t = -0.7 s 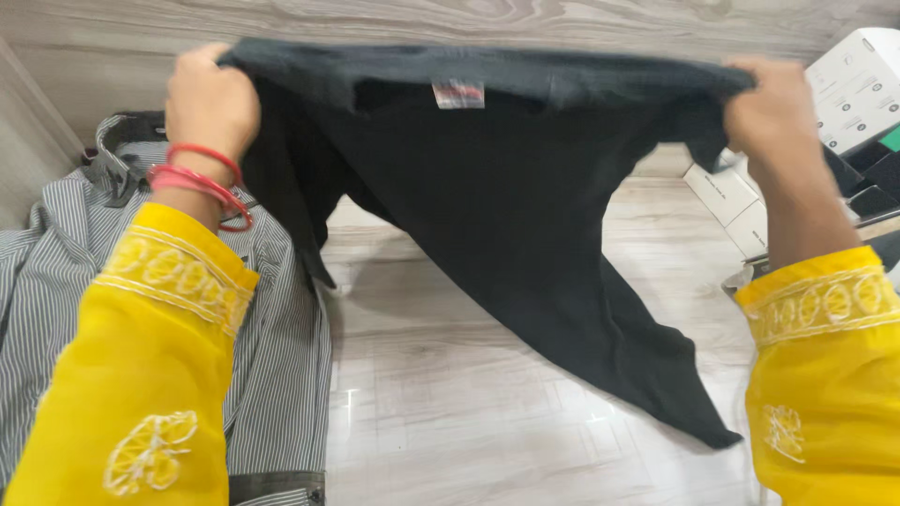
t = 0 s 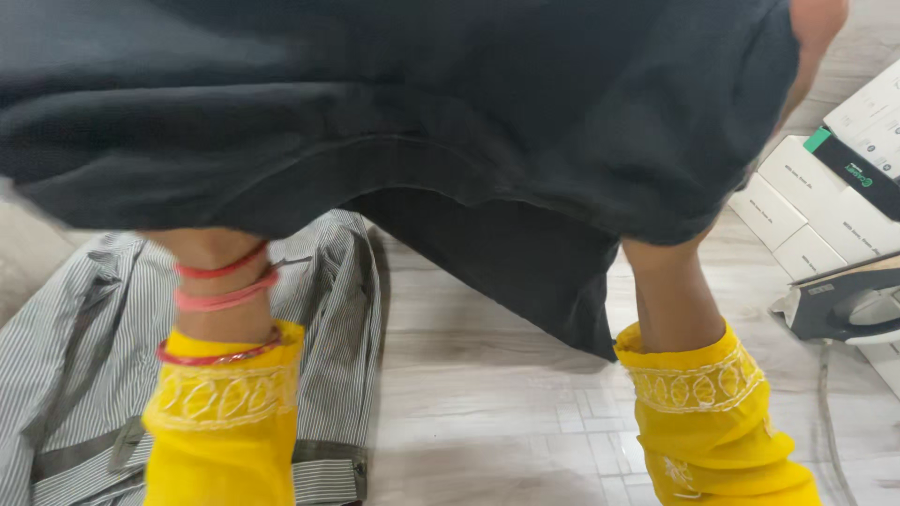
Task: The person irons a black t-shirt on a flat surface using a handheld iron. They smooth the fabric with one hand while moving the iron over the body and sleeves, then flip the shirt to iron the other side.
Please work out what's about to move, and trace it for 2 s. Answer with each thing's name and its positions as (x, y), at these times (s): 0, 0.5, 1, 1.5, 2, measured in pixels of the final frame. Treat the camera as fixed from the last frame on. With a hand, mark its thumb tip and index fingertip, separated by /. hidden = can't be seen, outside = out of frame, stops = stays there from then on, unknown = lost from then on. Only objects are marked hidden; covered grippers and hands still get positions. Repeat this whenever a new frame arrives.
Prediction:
black t-shirt: (436, 134) (162, 352) (87, 290) (197, 332) (221, 354)
left hand: (239, 165)/(252, 147) (35, 168)/(5, 144) (2, 139)/outside (132, 267)/(113, 235) (181, 252)/(162, 245)
right hand: (710, 138)/(699, 88) (336, 265)/(426, 133) (199, 202)/(297, 109) (228, 254)/(246, 214) (268, 283)/(275, 248)

